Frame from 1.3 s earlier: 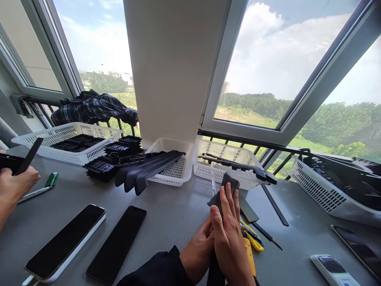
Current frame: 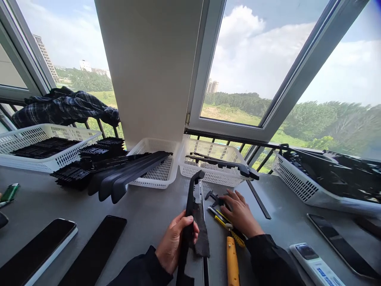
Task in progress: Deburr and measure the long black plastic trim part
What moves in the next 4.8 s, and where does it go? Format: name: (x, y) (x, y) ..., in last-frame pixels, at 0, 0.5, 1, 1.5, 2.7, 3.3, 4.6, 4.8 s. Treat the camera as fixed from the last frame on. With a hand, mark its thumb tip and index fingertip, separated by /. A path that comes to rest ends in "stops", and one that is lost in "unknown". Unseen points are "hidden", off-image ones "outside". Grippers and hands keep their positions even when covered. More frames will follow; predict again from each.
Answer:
long black plastic trim part: (187, 230) (179, 218) (168, 215) (184, 199) (204, 215) (203, 213) (183, 205) (182, 205)
black caliper: (219, 203) (224, 203) (232, 195) (252, 185) (208, 210) (207, 210) (219, 208) (219, 208)
left hand: (195, 214)/(195, 219) (181, 202)/(191, 211) (167, 194)/(178, 198) (172, 194)/(177, 192) (193, 216)/(194, 220) (189, 214)/(191, 214) (161, 192)/(168, 189) (162, 191)/(167, 189)
right hand: (223, 206)/(220, 199) (221, 204)/(223, 206) (228, 196)/(227, 196) (251, 194)/(246, 186) (213, 214)/(205, 206) (210, 215)/(202, 203) (223, 211)/(216, 200) (222, 213)/(216, 198)

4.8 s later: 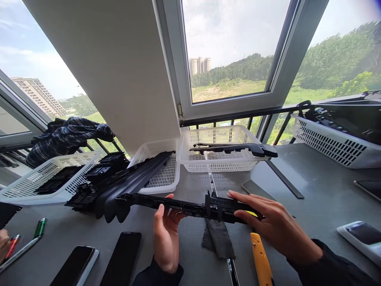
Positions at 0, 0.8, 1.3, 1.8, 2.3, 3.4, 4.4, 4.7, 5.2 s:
long black plastic trim part: (192, 208) (176, 208) (181, 218) (230, 222) (245, 182) (226, 154) stops
long black plastic trim part: (141, 180) (141, 180) (141, 180) (141, 180) (141, 180) (141, 180) (170, 188) (182, 180) (214, 179)
black caliper: (231, 208) (224, 214) (229, 208) (236, 216) (236, 216) (220, 220) (225, 202) (234, 202) (232, 203)
left hand: (163, 202)/(171, 196) (189, 208)/(196, 203) (181, 210)/(196, 222) outside/(237, 257) (175, 209)/(198, 202) (127, 206)/(141, 203) (168, 205)/(181, 197) (210, 231)/(211, 221) (220, 246)/(217, 212)
right hand: (237, 211)/(227, 193) (228, 215)/(219, 203) (227, 209)/(222, 201) (269, 184)/(245, 180) (327, 173)/(323, 184) (234, 209)/(234, 206) (233, 205)/(230, 203) (233, 207)/(237, 203) (235, 205)/(237, 198)

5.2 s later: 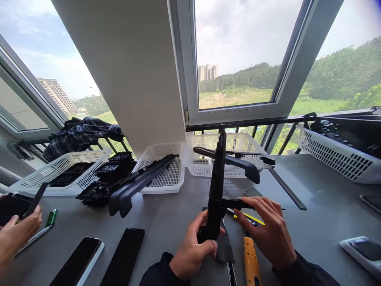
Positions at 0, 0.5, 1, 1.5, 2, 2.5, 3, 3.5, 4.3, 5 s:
long black plastic trim part: (217, 183) (216, 185) (213, 186) (214, 185) (213, 185) (215, 207) (214, 227) (215, 227) (214, 228) (213, 234)
black caliper: (234, 204) (234, 202) (233, 201) (231, 201) (232, 201) (244, 198) (231, 202) (229, 203) (229, 202) (233, 199)
left hand: (220, 247)/(219, 215) (225, 249)/(219, 216) (222, 244)/(219, 216) (224, 246)/(219, 216) (223, 247)/(219, 216) (221, 242)/(217, 210) (219, 228)/(209, 210) (219, 232)/(210, 214) (219, 231)/(211, 216) (211, 230)/(210, 224)
right hand: (237, 209)/(238, 202) (240, 207)/(243, 200) (238, 208)/(238, 200) (238, 208)/(238, 201) (238, 208)/(238, 201) (248, 207)/(253, 198) (239, 209)/(237, 202) (238, 209)/(241, 205) (238, 208)/(237, 203) (243, 208)/(249, 201)

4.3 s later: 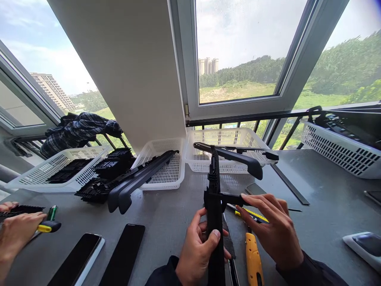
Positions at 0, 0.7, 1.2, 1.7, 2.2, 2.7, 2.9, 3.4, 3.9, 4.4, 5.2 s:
long black plastic trim part: (215, 225) (214, 231) (214, 246) (213, 248) (212, 250) (211, 250) (211, 250) (211, 250) (207, 241) (198, 236) (198, 240)
black caliper: (232, 199) (237, 197) (233, 203) (232, 200) (232, 202) (230, 204) (230, 204) (229, 204) (238, 192) (220, 215) (211, 228)
left hand: (220, 228)/(211, 212) (212, 227)/(211, 221) (215, 225)/(207, 225) (214, 225)/(207, 227) (213, 223)/(208, 225) (212, 222)/(206, 224) (212, 222)/(205, 224) (211, 221)/(204, 223) (207, 216)/(203, 222) (191, 204)/(200, 221) (185, 204)/(200, 216)
right hand: (240, 205)/(239, 199) (246, 204)/(251, 197) (241, 206)/(241, 202) (242, 207)/(241, 199) (242, 208)/(240, 200) (240, 210)/(239, 202) (239, 210)/(238, 203) (238, 211)/(237, 203) (243, 201)/(242, 191) (230, 214)/(219, 203) (222, 237)/(212, 230)

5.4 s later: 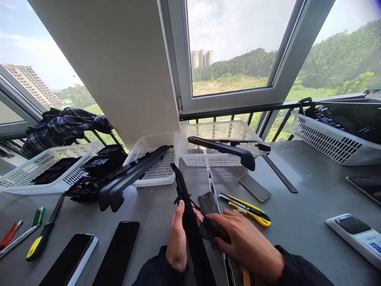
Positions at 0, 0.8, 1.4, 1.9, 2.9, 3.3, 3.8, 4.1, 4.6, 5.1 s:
long black plastic trim part: (193, 234) (186, 236) (188, 237) (188, 231) (198, 233) (201, 233) (201, 239) stops
dark gray sandpaper sheet: (210, 213) (210, 213) (209, 215) (210, 213) (203, 218) stops
black caliper: (205, 222) (184, 200) stops
yellow and black utility knife: (246, 210) (246, 210) (246, 210) (246, 210) (243, 203) (240, 209) (219, 214) (221, 214) (222, 216) (227, 215)
left hand: (180, 199)/(195, 209) (176, 195)/(190, 203) (186, 195)/(198, 206) (184, 195)/(194, 205) (194, 206)/(203, 206) (197, 206)/(206, 205) (204, 209)/(207, 212) (201, 208)/(207, 216) (203, 212)/(204, 214) (204, 214)/(206, 216)
right hand: (222, 239)/(206, 222) (214, 242)/(205, 251) (211, 242)/(200, 243) (211, 228)/(209, 233) (247, 201)/(241, 192) (241, 204)/(233, 188) (236, 216)/(223, 191) (230, 220)/(219, 206) (226, 226)/(224, 220) (232, 219)/(229, 213)

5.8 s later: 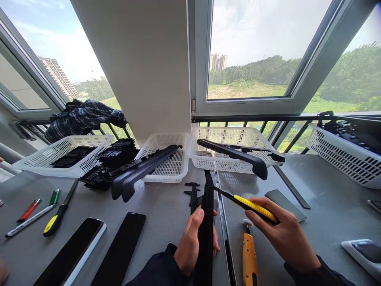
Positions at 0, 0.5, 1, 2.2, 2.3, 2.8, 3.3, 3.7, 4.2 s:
long black plastic trim part: (206, 234) (208, 235) (209, 234) (206, 234) (204, 231) (202, 229) (201, 222) stops
yellow and black utility knife: (248, 206) (247, 204) (250, 202) (244, 216) (241, 222) stops
left hand: (199, 205)/(217, 216) (203, 208)/(219, 217) (202, 209)/(219, 218) (196, 207)/(217, 223) (194, 204)/(212, 230) (194, 201)/(211, 223) (194, 200)/(211, 219) (193, 199)/(209, 211) (193, 199)/(211, 209)
right hand: (245, 211)/(244, 203) (245, 209)/(245, 202) (247, 207)/(247, 201) (245, 219)/(242, 214) (243, 224)/(239, 220) (242, 222)/(238, 218) stops

